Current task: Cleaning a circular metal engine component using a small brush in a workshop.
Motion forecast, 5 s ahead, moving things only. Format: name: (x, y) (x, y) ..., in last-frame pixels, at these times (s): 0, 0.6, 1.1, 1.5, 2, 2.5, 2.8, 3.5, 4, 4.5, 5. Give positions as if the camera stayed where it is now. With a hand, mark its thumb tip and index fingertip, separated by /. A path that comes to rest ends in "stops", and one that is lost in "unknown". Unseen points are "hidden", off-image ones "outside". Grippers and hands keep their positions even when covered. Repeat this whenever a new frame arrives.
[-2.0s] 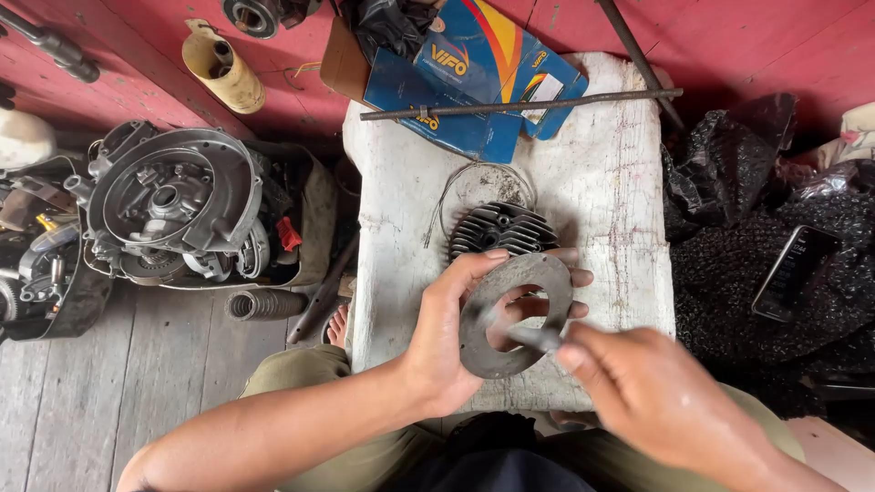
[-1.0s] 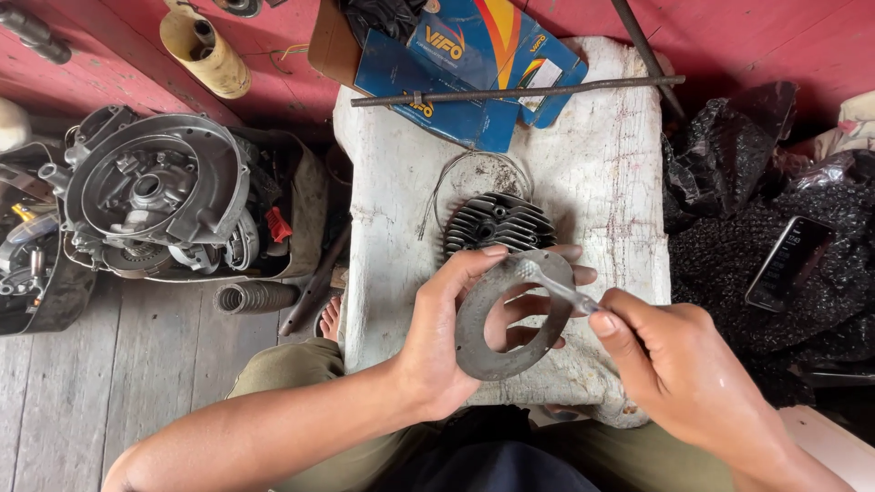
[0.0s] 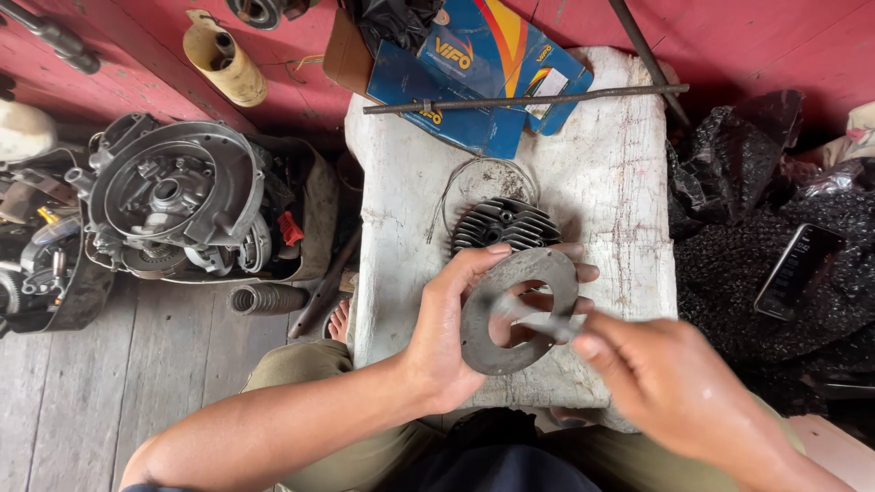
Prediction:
flat gray metal ring plate: (520, 312) (522, 315) (522, 314) (523, 313) (525, 315) (523, 310) (524, 310) (524, 310) (523, 309) (492, 278) (500, 287)
clear-handled toothbrush: (550, 324) (552, 329) (535, 342) (555, 317) (569, 299) (531, 346) (526, 343) (547, 331) (529, 340) (564, 341) (583, 369)
left hand: (503, 248)/(580, 253) (505, 252)/(582, 253) (506, 252)/(581, 252) (506, 249)/(583, 249) (507, 247)/(586, 253) (507, 246)/(585, 248) (508, 248)/(584, 248) (508, 247)/(586, 250) (506, 246)/(584, 245) (457, 218)/(543, 208) (461, 232)/(548, 220)
right hand: (579, 345)/(587, 356) (569, 354)/(582, 359) (562, 362)/(567, 378) (578, 339)/(594, 363) (590, 326)/(605, 353) (556, 368)/(569, 373) (556, 370)/(566, 372) (567, 351)/(578, 365) (560, 361)/(564, 370) (581, 356)/(592, 365) (604, 386)/(607, 392)

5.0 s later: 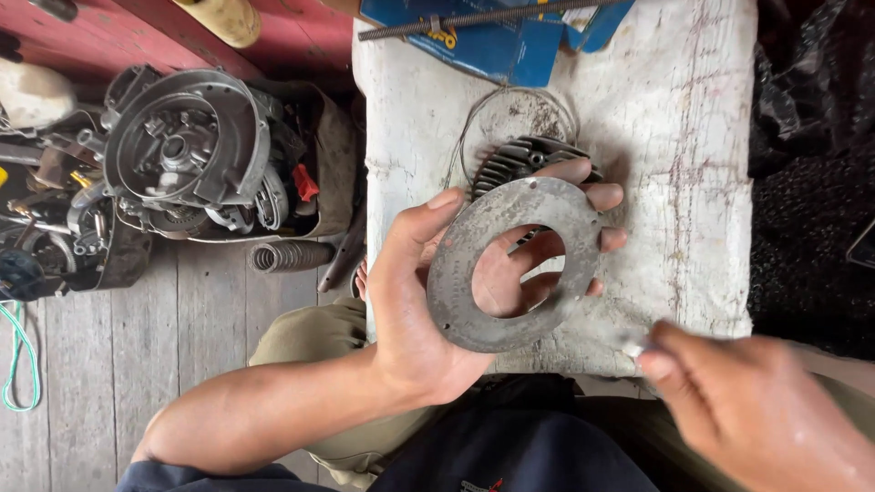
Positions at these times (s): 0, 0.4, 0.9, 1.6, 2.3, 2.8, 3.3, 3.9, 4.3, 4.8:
flat gray metal ring plate: (514, 265) (523, 280) (535, 307) (541, 313) (534, 331) (535, 331) (528, 288) (520, 275) (527, 291) (497, 274)
clear-handled toothbrush: (623, 344) (609, 371) (602, 351) (592, 339) (609, 353) (670, 296) (642, 351) (648, 332) (577, 367) (561, 377)
left hand: (458, 195)/(582, 171) (456, 220)/(602, 183) (475, 240)/(622, 209) (483, 228)/(621, 221) (464, 246)/(627, 225) (477, 251)/(634, 235) (458, 228)/(614, 183) (440, 228)/(595, 159) (457, 237)/(600, 197) (435, 223)/(546, 174)
right hand: (648, 367)/(653, 370) (646, 393)/(651, 385) (641, 384)/(668, 379) (618, 369)/(657, 381) (639, 389)/(677, 401) (702, 345)/(683, 342) (669, 383)/(672, 387) (674, 365)/(678, 382) (617, 383)/(620, 374) (597, 390)/(595, 373)

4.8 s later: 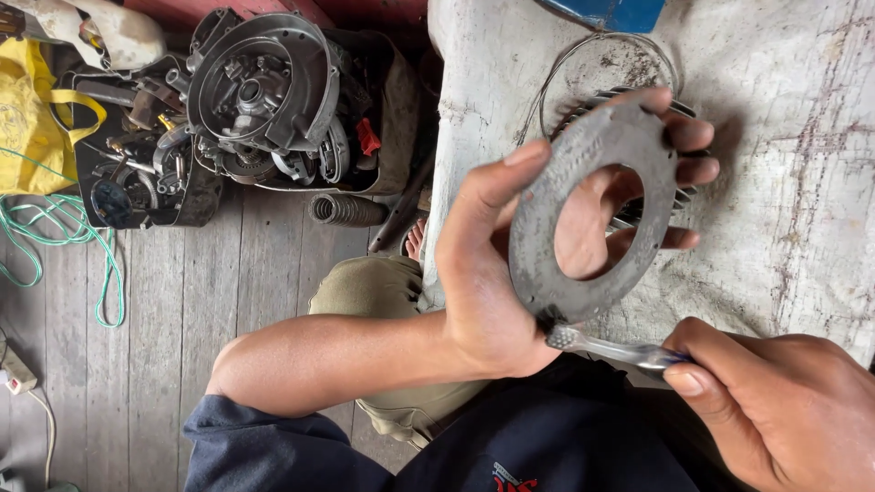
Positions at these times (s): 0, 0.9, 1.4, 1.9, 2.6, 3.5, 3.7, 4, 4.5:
flat gray metal ring plate: (593, 215) (594, 228) (611, 246) (616, 213) (658, 279) (647, 268) (654, 278) (638, 257) (599, 216)
clear-handled toothbrush: (632, 353) (658, 360) (627, 358) (687, 328) (670, 286) (631, 347) (693, 298) (638, 350) (652, 332)
left hand: (535, 144)/(668, 103) (529, 158)/(675, 99) (520, 180)/(642, 106) (558, 136)/(689, 104) (644, 193)/(772, 209) (626, 167)/(757, 193) (641, 176)/(773, 206) (602, 149)/(756, 168) (534, 112)/(705, 109)
right hand: (677, 371)/(672, 354) (696, 379)/(695, 381) (673, 381)/(666, 370) (738, 363)/(759, 375) (727, 334)/(706, 300) (684, 380)/(685, 361) (753, 334)/(748, 346) (700, 376)/(692, 346) (707, 357)/(707, 349)

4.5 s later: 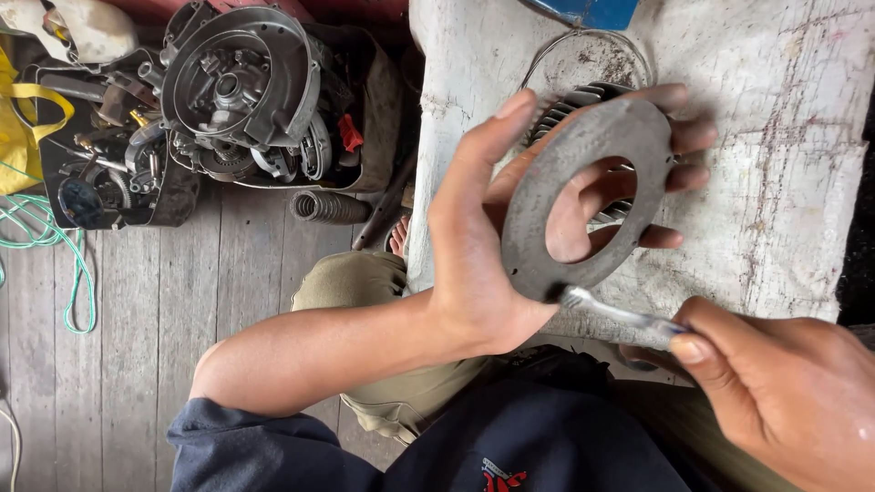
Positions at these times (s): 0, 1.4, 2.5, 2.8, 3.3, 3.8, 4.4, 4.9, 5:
flat gray metal ring plate: (587, 201) (544, 228) (531, 242) (528, 232) (529, 229) (530, 230) (525, 228) (535, 221) (531, 217)
clear-handled toothbrush: (636, 318) (623, 311) (668, 250) (653, 265) (605, 321) (626, 277) (602, 321) (622, 278) (613, 276)
left hand: (525, 97)/(685, 98) (460, 233)/(588, 95) (434, 293)/(574, 125) (439, 272)/(577, 106) (440, 247)/(572, 109) (451, 244)/(566, 104) (442, 222)/(567, 100) (459, 230)/(573, 93) (455, 215)/(569, 92)
right hand: (688, 340)/(687, 333) (658, 348)/(659, 364) (710, 284)/(711, 305) (700, 294)/(699, 308) (656, 345)/(655, 351) (675, 307)/(683, 314) (645, 352)/(649, 340) (666, 311)/(682, 318) (653, 319)/(667, 314)

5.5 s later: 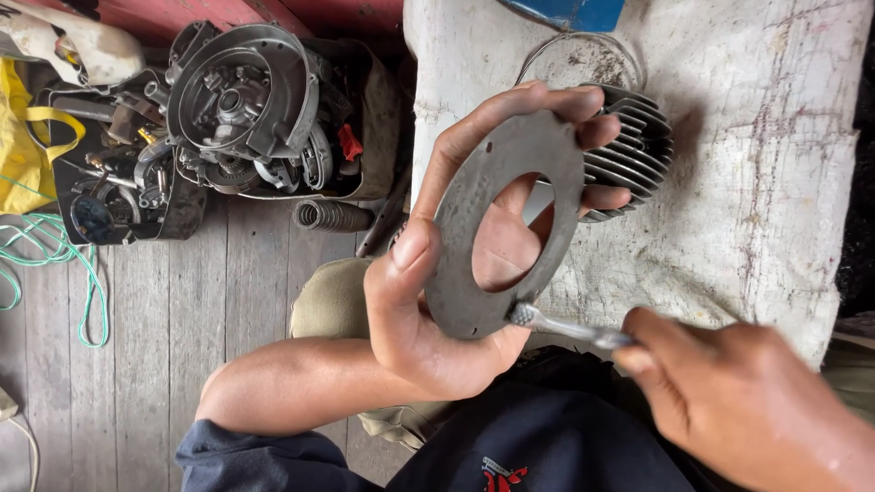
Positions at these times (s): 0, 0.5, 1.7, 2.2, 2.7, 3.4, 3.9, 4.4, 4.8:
flat gray metal ring plate: (505, 225) (501, 226) (553, 259) (574, 240) (536, 183) (525, 173) (552, 215) (528, 209) (508, 193)
clear-handled toothbrush: (581, 332) (604, 281) (644, 203) (645, 197) (586, 273) (652, 202) (640, 199) (650, 185) (625, 244)
left hand: (419, 234)/(543, 105) (421, 235)/(534, 107) (494, 214)/(606, 142) (550, 178)/(626, 124) (494, 104)/(594, 69) (486, 107)/(589, 67) (543, 149)/(617, 116) (488, 145)/(600, 100) (458, 133)/(564, 78)
right hand: (629, 359)/(636, 352) (651, 321)/(653, 327) (683, 255)/(687, 249) (676, 251)/(669, 243) (627, 302)/(633, 289) (703, 241)/(714, 241) (670, 252)/(673, 235) (693, 231)/(709, 228) (661, 281)/(675, 283)

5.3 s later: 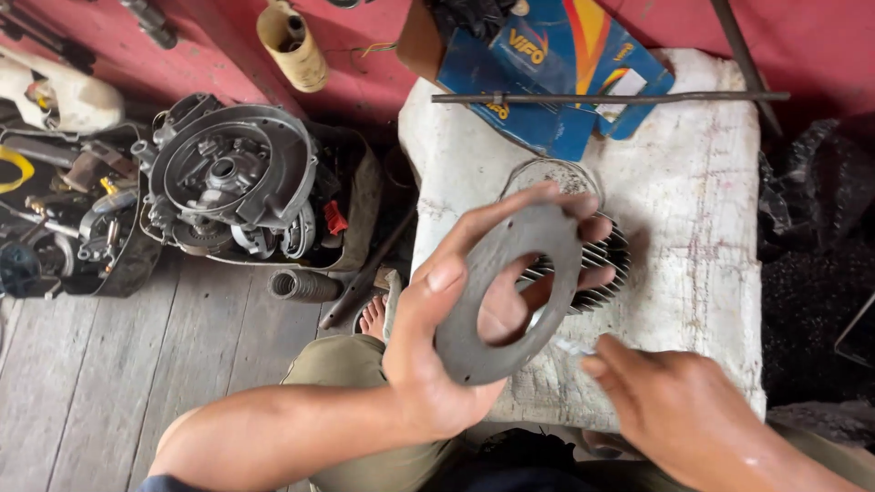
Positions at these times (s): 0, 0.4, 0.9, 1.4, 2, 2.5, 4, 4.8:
flat gray metal ring plate: (509, 294) (529, 271) (538, 289) (537, 292) (536, 289) (531, 292) (571, 330) (530, 299)
clear-handled toothbrush: (574, 347) (589, 351) (622, 300) (617, 329) (623, 315) (588, 360) (607, 305) (570, 371)
left hand: (451, 266)/(549, 203) (488, 223)/(559, 190) (494, 225)/(579, 203) (491, 229)/(576, 202) (481, 229)/(572, 192) (479, 236)/(570, 197) (550, 267)/(622, 259) (481, 235)/(582, 218)
right hand: (591, 373)/(607, 368) (626, 383)/(629, 374) (661, 345)/(657, 337) (647, 364)/(645, 350) (665, 356)/(665, 352) (632, 392)/(631, 386) (650, 351)/(662, 344) (615, 407)/(623, 388)

